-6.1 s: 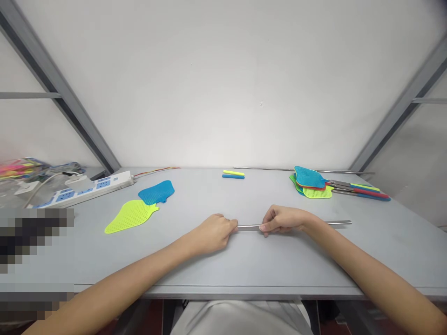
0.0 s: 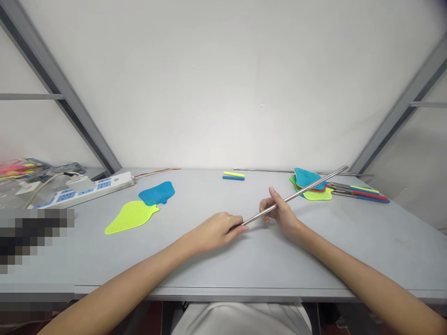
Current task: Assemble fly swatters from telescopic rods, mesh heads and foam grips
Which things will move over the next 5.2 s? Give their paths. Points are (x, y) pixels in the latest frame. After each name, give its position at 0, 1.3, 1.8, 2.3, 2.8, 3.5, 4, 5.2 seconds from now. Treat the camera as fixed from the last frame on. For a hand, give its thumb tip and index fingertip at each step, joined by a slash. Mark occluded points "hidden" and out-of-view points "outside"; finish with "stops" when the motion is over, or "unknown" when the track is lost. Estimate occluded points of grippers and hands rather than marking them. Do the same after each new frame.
silver telescopic rod: (288, 199) (289, 200) (288, 203) (293, 208) (293, 211) (290, 205) (284, 207) (298, 215)
left hand: (247, 228)/(237, 237) (242, 220)/(233, 230) (240, 221)/(232, 230) (236, 221)/(228, 232) (239, 223)/(231, 236) (243, 221)/(234, 234) (239, 219)/(233, 226) (237, 219)/(230, 231)
right hand: (271, 189)/(265, 215) (263, 197)/(260, 217) (260, 205)/(257, 223) (258, 211)/(255, 230) (255, 213)/(254, 234) (254, 211)/(252, 231) (253, 208)/(250, 224) (252, 213)/(250, 232)

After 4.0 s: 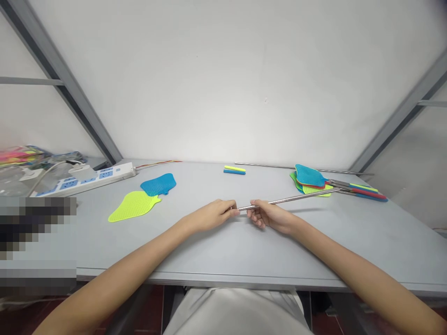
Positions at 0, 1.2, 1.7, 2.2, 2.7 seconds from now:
silver telescopic rod: (283, 201) (297, 209) (286, 203) (296, 218) (289, 207)
left hand: (239, 211)/(232, 218) (237, 211)/(229, 223) (236, 212)/(234, 217) (231, 218)/(232, 226) (232, 206)/(235, 217)
right hand: (253, 202)/(249, 217) (252, 206)/(249, 224) (253, 201)/(250, 218) (251, 212)/(248, 230) (250, 205)/(245, 220)

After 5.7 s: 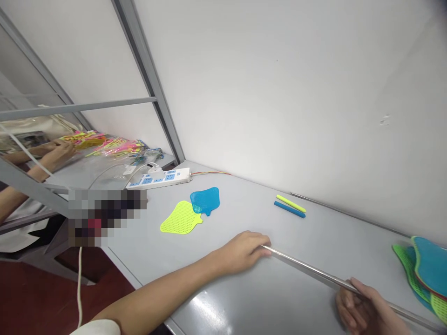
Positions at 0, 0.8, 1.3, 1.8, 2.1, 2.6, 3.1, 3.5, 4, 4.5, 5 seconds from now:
silver telescopic rod: (328, 276) (330, 255) (326, 254) (311, 258) (303, 251) (296, 251) (295, 250) (297, 250) (295, 249) stops
left hand: (271, 252)/(271, 254) (266, 233)/(267, 237) (261, 225)/(265, 229) (300, 254)/(295, 258) (309, 259)/(294, 255) (309, 259)/(283, 256) (305, 257)/(281, 257) (305, 256)/(285, 256) (305, 256)/(283, 256) (308, 260)/(282, 256) (302, 258)/(281, 257)

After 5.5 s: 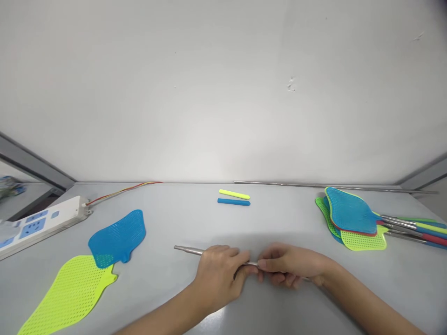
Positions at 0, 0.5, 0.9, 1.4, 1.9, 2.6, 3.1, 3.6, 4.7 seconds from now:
silver telescopic rod: (244, 262) (248, 261) (248, 261) (247, 261) (247, 261) (246, 262) (247, 261) (247, 260) (246, 252)
left hand: (252, 264)/(243, 272) (250, 264)/(243, 270) (252, 264)/(244, 270) (260, 267)/(240, 269) (258, 265)/(241, 270) (254, 264)/(244, 271) (252, 263)/(245, 268) (255, 263)/(246, 267) (247, 255)/(227, 256)
right hand: (261, 264)/(265, 282) (262, 263)/(263, 282) (265, 264)/(263, 279) (264, 264)/(268, 274) (265, 265)/(268, 276) (265, 264)/(272, 279) (265, 265)/(270, 279) (266, 264)/(265, 276) (261, 262)/(252, 270)

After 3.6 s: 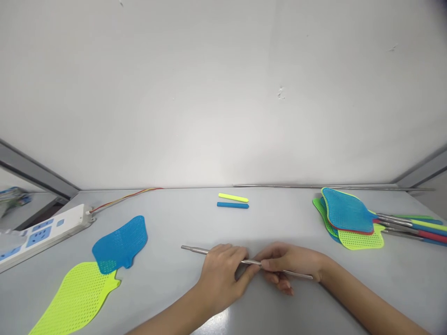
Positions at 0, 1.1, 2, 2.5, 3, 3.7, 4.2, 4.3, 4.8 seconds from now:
silver telescopic rod: (247, 262) (245, 254) (247, 257) (248, 258) (249, 258) (250, 248) (251, 252) (251, 252) (250, 256)
left hand: (254, 265)/(246, 269) (247, 257)/(227, 259) (245, 255)/(229, 265) (246, 256)/(232, 266) (250, 259)/(234, 267) (243, 247)/(234, 238) (246, 252)/(230, 249) (247, 255)/(229, 252) (243, 253)/(229, 261)
right hand: (264, 265)/(264, 277) (259, 263)/(251, 271) (261, 264)/(250, 273) (260, 264)/(252, 274) (260, 265)/(256, 277) (263, 256)/(246, 250) (264, 258)/(248, 259) (264, 259)/(251, 264) (263, 262)/(265, 279)

